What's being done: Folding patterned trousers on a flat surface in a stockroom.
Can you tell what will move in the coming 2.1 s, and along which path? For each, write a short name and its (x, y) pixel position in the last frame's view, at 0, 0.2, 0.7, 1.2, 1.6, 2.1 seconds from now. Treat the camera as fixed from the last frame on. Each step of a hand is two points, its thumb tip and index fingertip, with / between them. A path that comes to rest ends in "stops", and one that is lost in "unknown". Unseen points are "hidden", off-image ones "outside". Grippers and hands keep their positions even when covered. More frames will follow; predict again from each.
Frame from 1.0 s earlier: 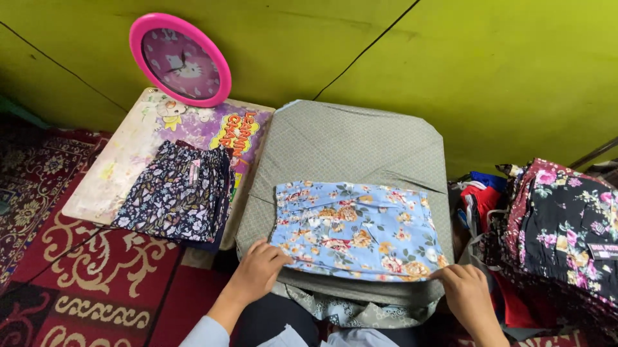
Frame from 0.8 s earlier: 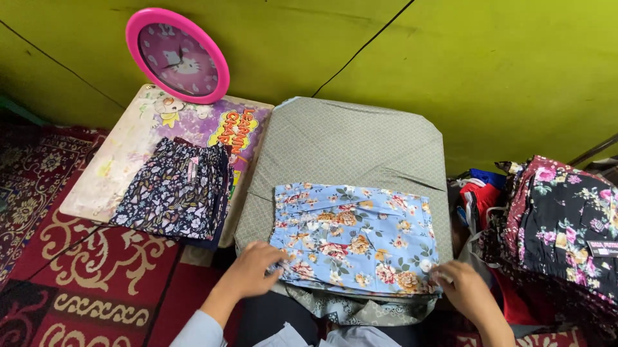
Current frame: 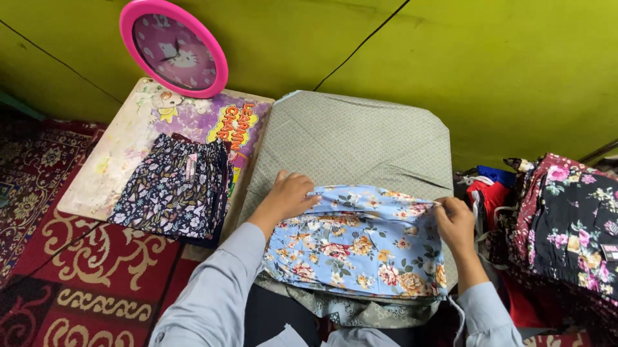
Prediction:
left hand: (318, 200)/(310, 195) (321, 193)/(306, 194) (314, 191)/(303, 189) (343, 231)/(331, 198) (339, 243)/(329, 205) (339, 242)/(328, 204)
right hand: (436, 208)/(436, 208) (432, 203)/(432, 201) (421, 201)/(428, 193) (371, 209)/(384, 192) (379, 233)/(399, 210) (325, 251)/(347, 219)

